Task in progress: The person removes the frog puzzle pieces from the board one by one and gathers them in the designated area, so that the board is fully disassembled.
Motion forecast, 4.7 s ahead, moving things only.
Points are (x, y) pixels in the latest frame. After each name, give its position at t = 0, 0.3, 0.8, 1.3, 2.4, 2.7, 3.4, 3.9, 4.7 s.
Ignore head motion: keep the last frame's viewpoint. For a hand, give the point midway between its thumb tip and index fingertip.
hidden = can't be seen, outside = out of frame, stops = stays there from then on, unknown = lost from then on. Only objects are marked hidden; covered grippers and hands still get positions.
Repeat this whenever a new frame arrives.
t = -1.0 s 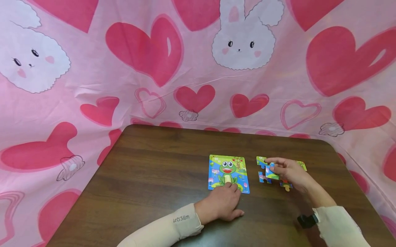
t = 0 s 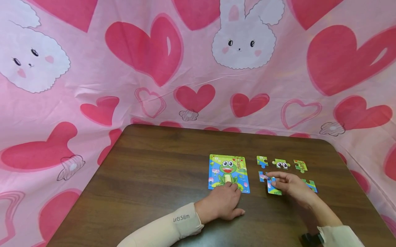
blue corner puzzle piece with lotus and lily pad: (273, 187) (273, 193) (272, 197) (271, 197) stops
right hand: (270, 180) (268, 186) (267, 191) (269, 190) (273, 177) (267, 173) (246, 166) (233, 165) (225, 164)

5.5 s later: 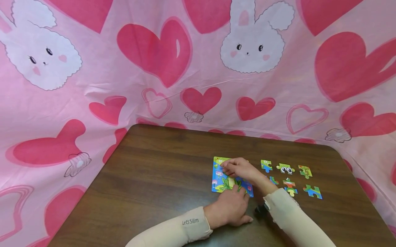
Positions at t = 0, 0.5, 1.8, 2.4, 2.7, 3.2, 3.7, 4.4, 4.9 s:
green frog belly puzzle piece: (231, 183) (231, 183) (230, 184) (231, 182) (232, 180) (236, 172) (242, 171) (257, 169) (273, 172)
right hand: (223, 167) (222, 170) (225, 180) (228, 183) (227, 178) (232, 170) (236, 166) (253, 164) (268, 165)

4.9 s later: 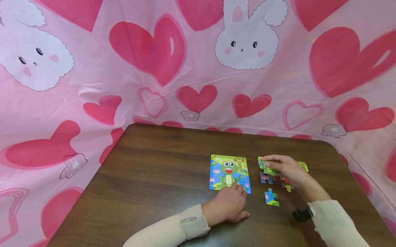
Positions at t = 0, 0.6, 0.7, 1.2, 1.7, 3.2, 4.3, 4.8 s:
green frog belly puzzle piece: (270, 169) (284, 173) (286, 174) (300, 184) (304, 197) (294, 203) stops
right hand: (264, 162) (280, 167) (282, 168) (297, 176) (302, 192) (294, 196) (295, 184) (293, 178)

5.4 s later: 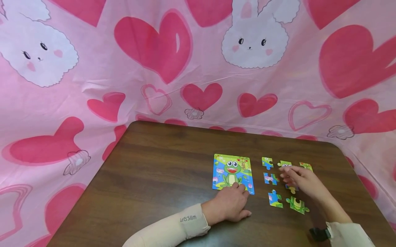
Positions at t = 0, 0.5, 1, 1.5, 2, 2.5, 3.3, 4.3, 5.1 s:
left hand: (249, 208) (249, 207) (248, 207) (247, 208) (247, 205) (233, 184) unknown
right hand: (284, 170) (272, 167) (259, 166) (252, 165) (249, 166) (248, 167) (242, 169) (241, 175) (246, 171)

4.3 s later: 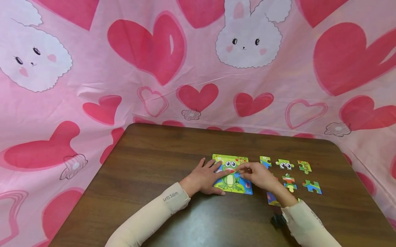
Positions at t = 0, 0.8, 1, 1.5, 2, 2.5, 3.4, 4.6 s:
blue corner puzzle piece with lily pad edge: (245, 185) (245, 180) (251, 178) (268, 175) (289, 179) (307, 187) (323, 204) (321, 207)
right hand: (239, 175) (243, 170) (250, 168) (268, 164) (288, 169) (306, 176) (323, 192) (328, 194)

